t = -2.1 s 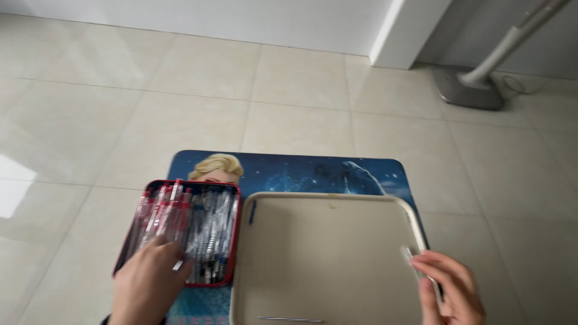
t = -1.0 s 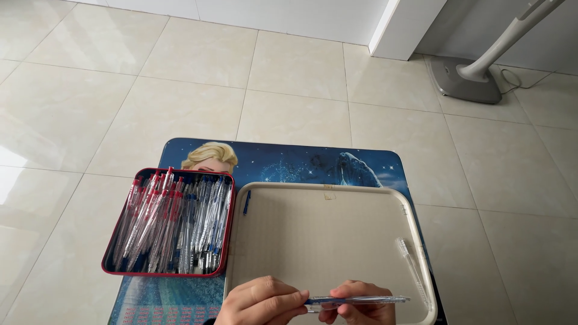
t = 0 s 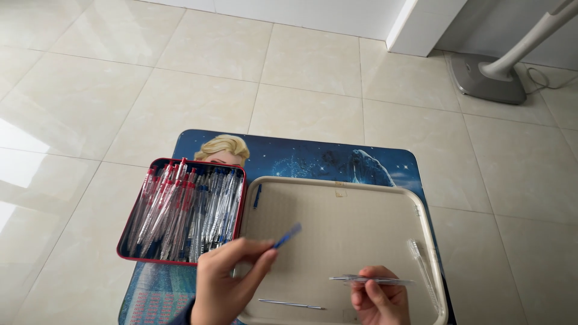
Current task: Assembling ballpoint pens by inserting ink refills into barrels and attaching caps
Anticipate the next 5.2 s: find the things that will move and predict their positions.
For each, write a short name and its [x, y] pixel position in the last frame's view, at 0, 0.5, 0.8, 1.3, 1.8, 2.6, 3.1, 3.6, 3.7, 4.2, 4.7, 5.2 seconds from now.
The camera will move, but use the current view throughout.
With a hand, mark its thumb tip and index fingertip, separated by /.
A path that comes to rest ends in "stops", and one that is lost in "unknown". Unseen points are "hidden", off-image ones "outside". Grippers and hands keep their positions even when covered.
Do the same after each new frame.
clear pen barrel: [372, 280] [380, 281] [386, 286] [387, 277] [384, 278] [391, 271] [397, 280] [418, 266] [395, 263] [312, 262] [343, 276] [357, 263]
blue pen clip: [287, 237] [265, 194] stops
thin ink refill: hidden hidden hidden [318, 272] [318, 273] [325, 277] [325, 283] [313, 281] [302, 278] [293, 299] [288, 320] [291, 308]
left hand: [275, 260]/[273, 251] [267, 217]/[266, 217] [326, 273]/[330, 259] [296, 278]/[301, 276] [302, 275]/[306, 273] [299, 285]/[305, 284] [296, 288]/[303, 287] [290, 282]/[295, 282] [276, 278]/[281, 276] [284, 309]/[286, 297] [276, 320]/[277, 320] [286, 305]/[282, 303]
right hand: [369, 284]/[362, 274] [366, 283]/[362, 272] [356, 284]/[352, 278] [356, 270]/[347, 275] [352, 272]/[347, 274] [385, 259]/[358, 261] [391, 264]/[357, 280] [411, 254]/[381, 265] [378, 257]/[369, 269] [309, 271]/[320, 273] [346, 278]/[348, 279] [350, 264]/[351, 259]

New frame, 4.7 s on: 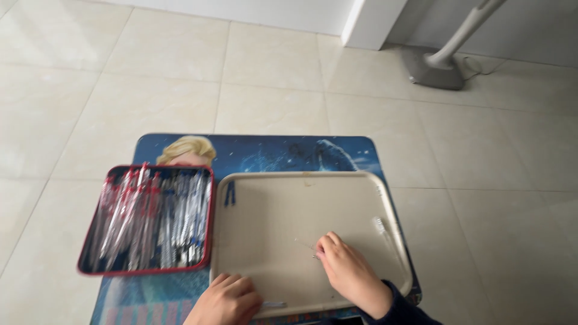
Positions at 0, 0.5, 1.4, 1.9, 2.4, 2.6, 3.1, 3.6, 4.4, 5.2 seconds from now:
clear pen barrel: [316, 251] [333, 236] [376, 216] [368, 222] [371, 237] stops
thin ink refill: [269, 303] [271, 291] hidden hidden hidden hidden hidden hidden hidden hidden
clear pen barrel: hidden hidden hidden hidden [183, 180] [277, 225] [288, 252] [301, 252] [300, 250] [305, 234]
blue pen clip: hidden hidden hidden hidden [192, 154] [285, 203] [275, 247] [267, 243] [247, 215] [242, 186]
left hand: [257, 305]/[258, 305] [265, 289]/[262, 288] [255, 277]/[255, 285] [179, 224]/[173, 222] [176, 208]/[172, 219] [270, 257]/[265, 259] [267, 248]/[267, 243] [255, 235]/[249, 247] [237, 232]/[235, 234] [261, 223]/[281, 223]
right hand: [320, 254]/[323, 254] [323, 240]/[324, 236] [372, 234]/[378, 212] [369, 234]/[379, 219] [317, 240]/[318, 225] [294, 253]/[285, 228] [294, 260]/[284, 251] [293, 259]/[287, 249] [291, 256]/[289, 250] [307, 246]/[297, 236]

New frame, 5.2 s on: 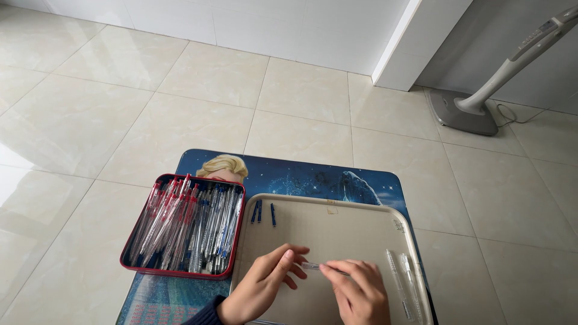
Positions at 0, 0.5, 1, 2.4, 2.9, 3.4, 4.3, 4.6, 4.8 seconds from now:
clear pen barrel: [330, 270] [348, 277] [386, 282] [404, 267] [405, 277] [406, 272] hidden hidden hidden
thin ink refill: hidden [298, 275] [297, 279] [281, 304] [287, 322] [276, 322] hidden hidden hidden
clear pen barrel: hidden hidden hidden hidden hidden hidden [242, 206] [323, 275] [330, 270]
left hand: [291, 253]/[308, 256] [290, 273]/[298, 279] [291, 280]/[294, 286] [279, 316]/[277, 308] outside [262, 304]/[263, 299] [232, 236]/[225, 238] [298, 292]/[292, 284] [292, 284]/[290, 279]
right hand: [330, 283]/[322, 271] [341, 284]/[328, 279] [361, 286]/[360, 266] [404, 270]/[402, 253] [398, 284]/[404, 282] [397, 288]/[404, 278] [323, 278]/[320, 275] [314, 275]/[304, 272] [322, 273]/[318, 268]

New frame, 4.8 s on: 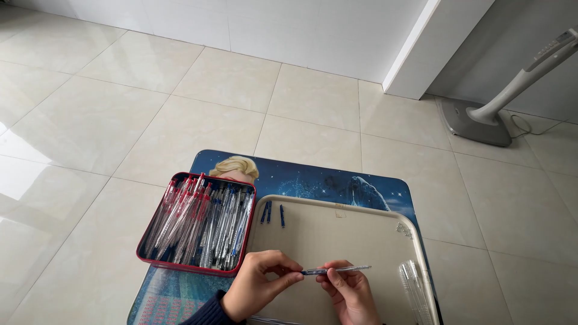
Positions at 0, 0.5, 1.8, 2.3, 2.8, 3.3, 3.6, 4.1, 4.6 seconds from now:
clear pen barrel: [339, 269] [341, 272] [348, 265] [352, 265] [355, 289] [432, 305] [367, 288] [397, 287] [395, 212]
blue pen clip: [310, 272] [314, 272] [278, 223] [279, 212] stops
thin ink refill: hidden hidden hidden hidden [315, 286] [324, 288] [322, 287] [302, 292] [287, 307]
left hand: [301, 280]/[299, 275] [304, 281]/[305, 275] [272, 248]/[276, 237] [280, 239]/[294, 218] [309, 282]/[317, 286] [306, 297]/[312, 296] [299, 291]/[309, 288] [276, 295]/[285, 291] [267, 305]/[275, 305]
right hand: [330, 273]/[326, 268] [328, 277]/[326, 270] [343, 265]/[337, 259] [343, 266]/[338, 260] [333, 287]/[332, 283] [412, 297]/[389, 291] [346, 284]/[338, 294] [370, 284]/[366, 280] [394, 224]/[400, 232]

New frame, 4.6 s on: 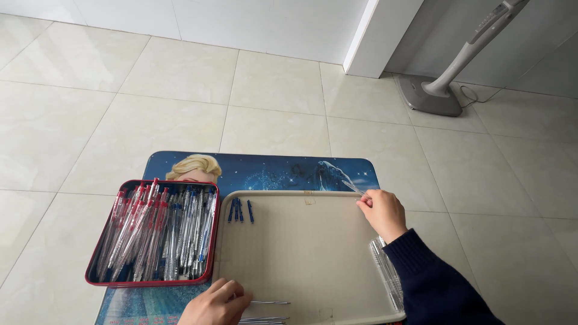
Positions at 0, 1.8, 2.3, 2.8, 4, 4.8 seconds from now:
clear pen barrel: hidden hidden hidden hidden [292, 278] [309, 272]
blue pen clip: hidden hidden hidden hidden [263, 270] [282, 262]
right hand: [361, 204]/[367, 211] [309, 275]/[303, 277] [313, 258]/[307, 260] [315, 265]/[313, 267] [301, 283]/[301, 263] [303, 277]/[299, 263]

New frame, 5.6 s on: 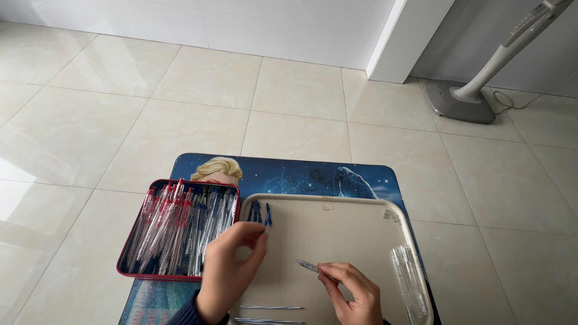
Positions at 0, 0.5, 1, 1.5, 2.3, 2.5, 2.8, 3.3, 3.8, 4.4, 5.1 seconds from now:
clear pen barrel: [322, 272] [331, 272] [358, 269] [371, 283] [397, 213] [401, 215] [423, 245] [416, 282] [410, 281] hidden hidden
thin ink refill: hidden hidden [294, 274] [307, 280] [287, 279] [287, 282] [287, 290] [287, 295] [285, 313] hidden hidden
left hand: [264, 243]/[264, 234] [275, 242]/[284, 230] [286, 283]/[293, 283] [288, 286]/[296, 285] [267, 287]/[273, 282] [267, 288]/[273, 284] [268, 295]/[272, 290] [266, 302]/[275, 301] [268, 315]/[275, 316] [211, 237]/[198, 237] [297, 279]/[291, 284]
right hand: [322, 283]/[320, 271] [329, 279]/[321, 273] [351, 278]/[338, 273] [348, 284]/[345, 260] [389, 222]/[393, 225] [393, 219]/[400, 218] [426, 259]/[422, 241] [412, 289]/[419, 286] [347, 296]/[346, 283] [320, 279]/[318, 275] [300, 272]/[301, 259]

